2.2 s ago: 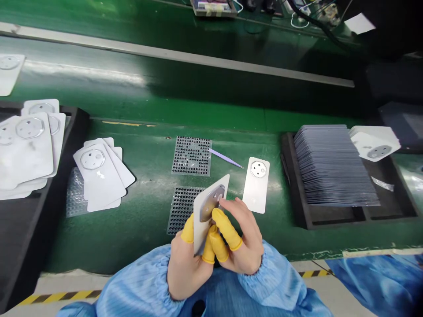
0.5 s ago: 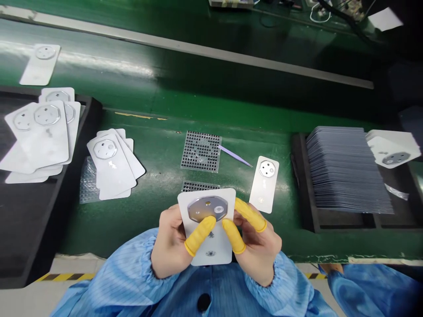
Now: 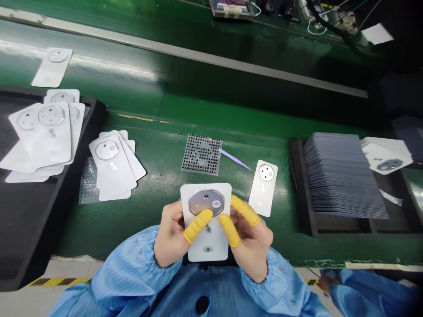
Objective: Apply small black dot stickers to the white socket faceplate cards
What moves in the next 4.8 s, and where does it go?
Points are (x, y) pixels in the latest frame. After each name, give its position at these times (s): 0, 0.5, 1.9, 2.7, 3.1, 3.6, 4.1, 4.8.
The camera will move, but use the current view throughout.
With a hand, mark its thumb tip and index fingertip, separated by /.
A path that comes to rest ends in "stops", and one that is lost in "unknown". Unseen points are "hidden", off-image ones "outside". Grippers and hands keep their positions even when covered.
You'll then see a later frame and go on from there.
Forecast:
white faceplate card: (207, 222) (127, 209) (153, 214) (198, 215) (201, 212) (206, 214) (204, 215) (203, 232)
sheet of black dot stickers: (196, 206) (197, 206) (184, 195) stops
left hand: (214, 216)/(217, 209) (135, 192)/(121, 170) (161, 203)/(154, 181) (194, 232)/(199, 221) (192, 231)/(201, 225) (195, 231)/(208, 224) (197, 228)/(206, 224) (204, 224)/(209, 225)
right hand: (222, 219)/(229, 202) (208, 201)/(208, 196) (206, 203)/(200, 198) (208, 231)/(200, 222) (207, 230)/(201, 214) (213, 235)/(205, 215) (206, 234)/(202, 205) (212, 224)/(214, 200)

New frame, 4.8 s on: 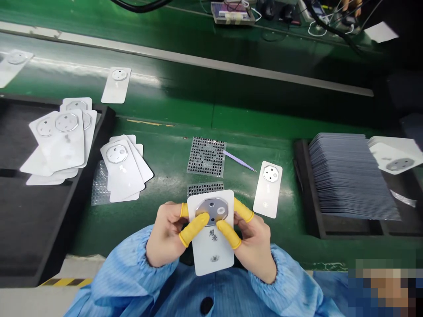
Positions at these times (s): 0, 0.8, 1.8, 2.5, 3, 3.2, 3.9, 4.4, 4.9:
white faceplate card: (212, 232) (210, 224) (273, 189) (280, 187) stops
white faceplate card: (116, 85) (116, 85) (116, 85) (116, 85) (116, 85) (116, 85) (116, 85) (138, 74) (218, 184)
sheet of black dot stickers: (204, 188) (204, 188) (204, 188) (201, 205) (206, 206) (208, 206) (204, 210) (204, 203) (201, 194)
left hand: (213, 224)/(217, 225) (208, 206)/(212, 201) (165, 195)/(162, 183) (195, 210)/(189, 206) (211, 216)/(207, 208) (211, 217)/(207, 210) (172, 181)/(169, 182) (152, 79)/(148, 80) (212, 207)/(207, 187)
right hand: (219, 224)/(222, 201) (217, 219)/(221, 200) (265, 185)/(279, 171) (221, 213)/(209, 207) (213, 213)/(205, 207) (212, 212)/(203, 206) (209, 206)/(204, 205) (215, 204)/(213, 201) (230, 198)/(231, 190)

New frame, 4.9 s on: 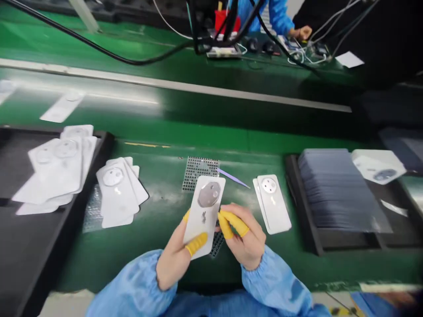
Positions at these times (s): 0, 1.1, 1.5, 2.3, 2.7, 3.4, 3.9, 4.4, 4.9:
white faceplate card: (204, 216) (213, 226) (212, 232) (171, 234) (194, 253) (195, 258) (173, 238) (188, 242) (187, 241)
sheet of black dot stickers: (217, 244) (217, 244) (217, 244) (214, 221) (210, 215) (210, 215) (202, 210) stops
left hand: (206, 230)/(202, 208) (206, 264)/(210, 234) (212, 255)/(208, 224) (176, 213)/(174, 199) (208, 229)/(210, 224) (203, 234)/(207, 236) (176, 229)/(165, 204) (190, 248)/(192, 242) (185, 264)/(191, 243)
right hand: (224, 220)/(223, 213) (218, 246)/(219, 222) (226, 233)/(233, 209) (223, 216)/(223, 209) (215, 224)/(211, 218) (212, 231)/(205, 224) (213, 225)/(210, 224) (206, 250)/(196, 259) (199, 267)/(200, 262)

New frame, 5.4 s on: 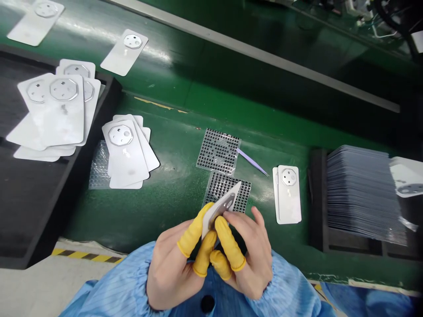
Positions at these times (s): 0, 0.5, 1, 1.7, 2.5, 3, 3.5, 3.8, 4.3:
white faceplate card: (218, 217) (214, 215) (218, 228) (292, 200) stops
white faceplate card: (125, 53) (125, 53) (125, 53) (125, 53) (157, 94) (205, 218) (201, 217) (174, 212) (218, 226)
sheet of black dot stickers: (227, 194) (227, 194) (227, 194) (227, 194) (236, 195) (222, 203) (221, 206) stops
left hand: (203, 240)/(221, 236) (208, 238)/(220, 225) (225, 215)/(225, 210) (162, 97)/(154, 86) (170, 114)/(122, 59) (214, 208)/(214, 209) (207, 215)/(211, 213) (179, 210)/(181, 191) (212, 238)/(211, 199)
right hand: (219, 258)/(219, 234) (213, 253)/(209, 223) (222, 213)/(225, 194) (297, 185)/(306, 176) (244, 199)/(246, 193) (236, 206)/(241, 194) (217, 213)/(211, 209) (219, 207)/(217, 205) (232, 232)/(216, 230)

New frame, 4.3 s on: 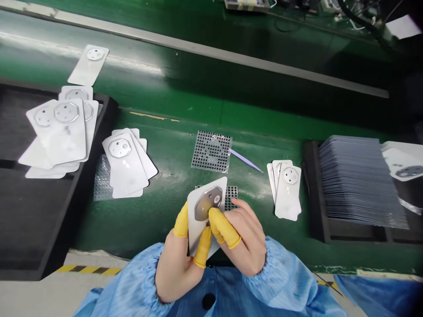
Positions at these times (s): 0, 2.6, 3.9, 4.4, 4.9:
white faceplate card: (206, 220) (211, 227) (208, 222) (169, 201) (171, 194)
purple plastic pry tool: (246, 160) (246, 160) (246, 160) (244, 158) (206, 188)
left hand: (208, 235)/(203, 198) (217, 245)/(201, 200) (215, 213)/(214, 205) (172, 195)/(166, 174) (173, 205)/(176, 190)
right hand: (224, 227)/(209, 226) (215, 252)/(214, 212) (222, 217)/(217, 208) (245, 160)/(243, 157) (218, 199)/(199, 186)

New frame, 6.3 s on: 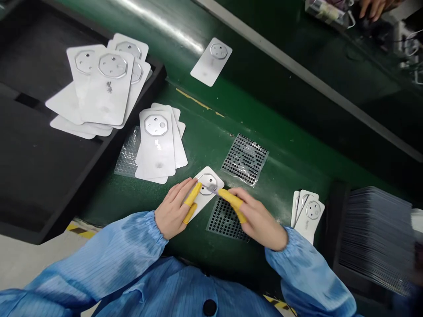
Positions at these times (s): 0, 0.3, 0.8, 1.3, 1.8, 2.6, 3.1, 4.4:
white faceplate card: (202, 194) (199, 194) (201, 194) (194, 199) (194, 203) (214, 235) (231, 259) (219, 230)
sheet of black dot stickers: (229, 217) (229, 217) (229, 217) (229, 217) (229, 217) (247, 216) (255, 228) (248, 220)
purple plastic pry tool: (225, 194) (285, 183) (286, 190) stops
left hand: (191, 205)/(199, 195) (187, 207)/(198, 202) (189, 202)/(204, 189) (193, 195)/(183, 168) (198, 202)/(178, 169) unknown
right hand: (241, 210)/(221, 200) (289, 202)/(283, 185) (214, 188)/(211, 186) (212, 190)/(209, 186) (209, 184)/(208, 169) (249, 229)/(247, 225) (258, 240)/(255, 234) (248, 220)/(248, 217)

